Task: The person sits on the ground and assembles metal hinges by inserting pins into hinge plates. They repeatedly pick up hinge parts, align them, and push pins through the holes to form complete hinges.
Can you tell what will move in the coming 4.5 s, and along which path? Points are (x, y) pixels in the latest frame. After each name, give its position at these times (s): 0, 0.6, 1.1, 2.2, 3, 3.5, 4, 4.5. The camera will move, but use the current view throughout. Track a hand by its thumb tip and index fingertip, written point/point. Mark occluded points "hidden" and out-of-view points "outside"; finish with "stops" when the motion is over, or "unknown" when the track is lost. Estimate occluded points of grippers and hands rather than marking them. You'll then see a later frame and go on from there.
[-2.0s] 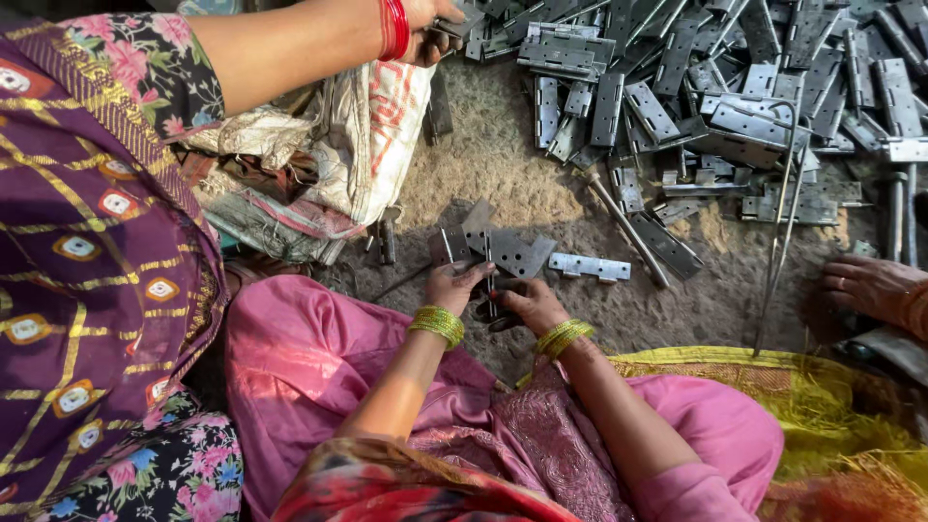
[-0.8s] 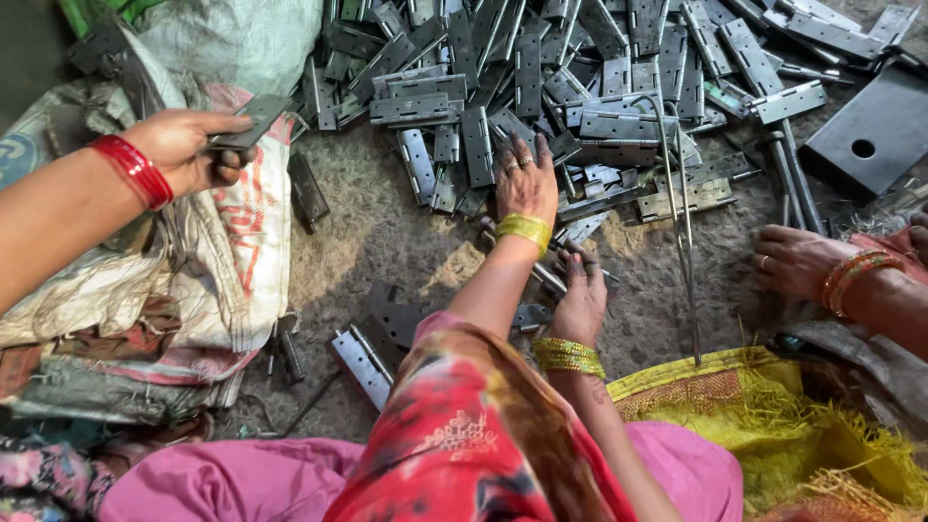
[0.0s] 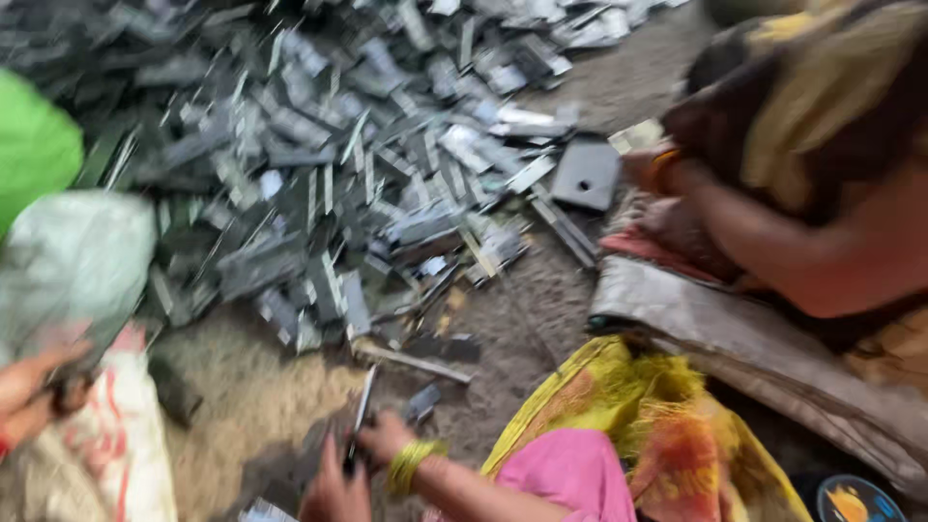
steel butt hinge: (265, 513) (265, 513) (324, 429) (317, 461) (327, 462) (319, 454) (318, 419) (346, 422)
long steel bolt with flat head: (413, 362) (413, 362) (413, 362) (413, 362) (413, 362) (413, 362) (413, 362) (404, 338)
thin hinge pin: (364, 402) (379, 364) hidden hidden hidden hidden hidden hidden
left hand: (355, 436)/(329, 413) (361, 359)/(368, 367) (377, 386)/(379, 383) (319, 468)/(271, 487) (320, 466)/(317, 472) (317, 464)/(328, 459) (329, 412)/(321, 412) (352, 412)/(335, 403)
right hand: (359, 428)/(362, 424) (384, 368)/(384, 365) (358, 442)/(360, 437) (376, 386)/(370, 391) (441, 353)/(454, 331) (327, 467)/(334, 417) (405, 356)/(418, 332) (439, 343)/(445, 337)

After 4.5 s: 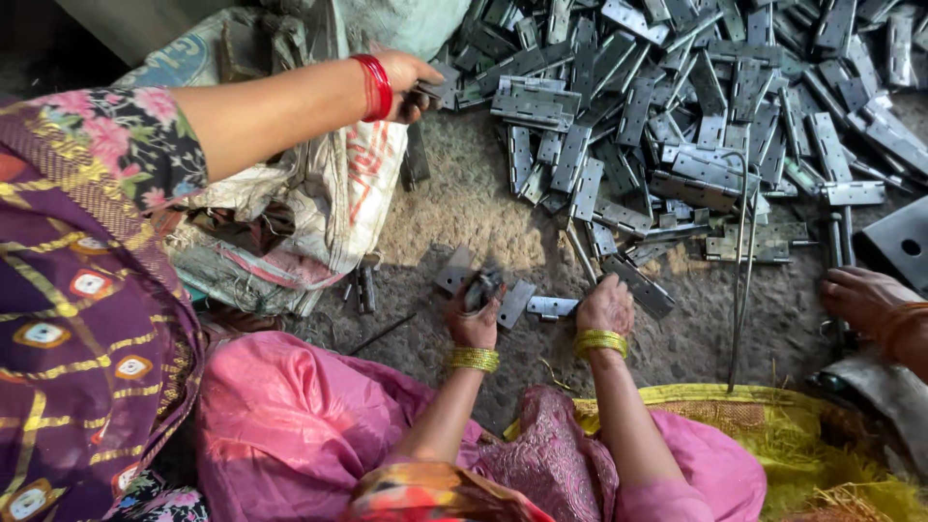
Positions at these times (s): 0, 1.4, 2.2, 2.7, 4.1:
steel butt hinge: (480, 293) (480, 279) (477, 272) (475, 263) (570, 253)
long steel bolt with flat head: (584, 261) (432, 291) (525, 245) (476, 258) hidden
left hand: (493, 289)/(484, 272) (493, 284)/(484, 268) (480, 289)/(472, 275) (482, 279)/(475, 263) (569, 282)/(538, 260)
right hand: (597, 286)/(605, 284) (527, 304)/(534, 306) (527, 299)/(531, 300) (533, 277)/(544, 269) (590, 263)/(589, 277)

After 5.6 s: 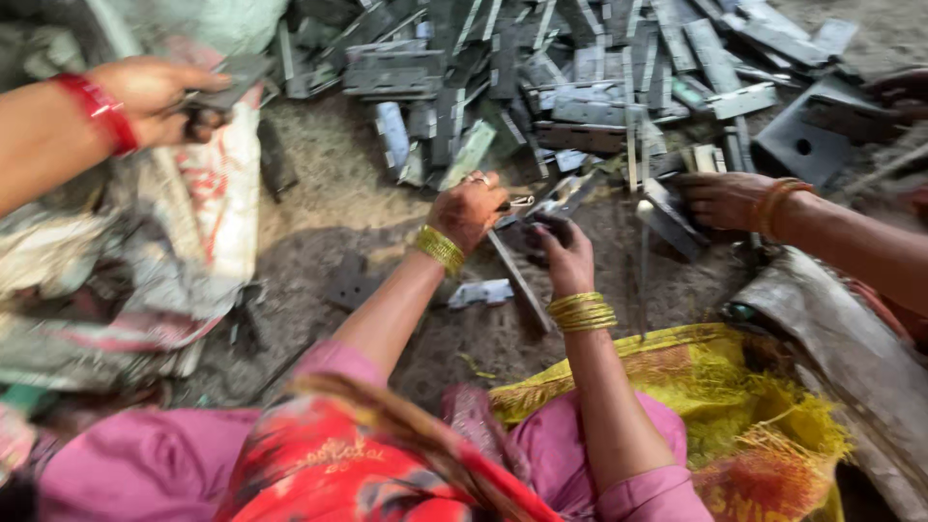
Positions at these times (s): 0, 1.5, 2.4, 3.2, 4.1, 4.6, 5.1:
steel butt hinge: (503, 200) (334, 317) stops
steel butt hinge: hidden hidden (405, 324) (407, 316) (375, 318) (401, 313) (404, 318)
left hand: (502, 207)/(498, 199) (463, 196)/(433, 197) (383, 328)/(386, 335) (392, 318)/(387, 310) (354, 321)/(354, 308) (383, 314)/(381, 308) (380, 317)/(382, 305)
right hand: (535, 227)/(536, 209) (521, 229)/(510, 226) (404, 362)/(413, 363) (430, 323)/(425, 314) (482, 270)/(478, 246) (419, 326)/(424, 322) (420, 319)/(416, 317)

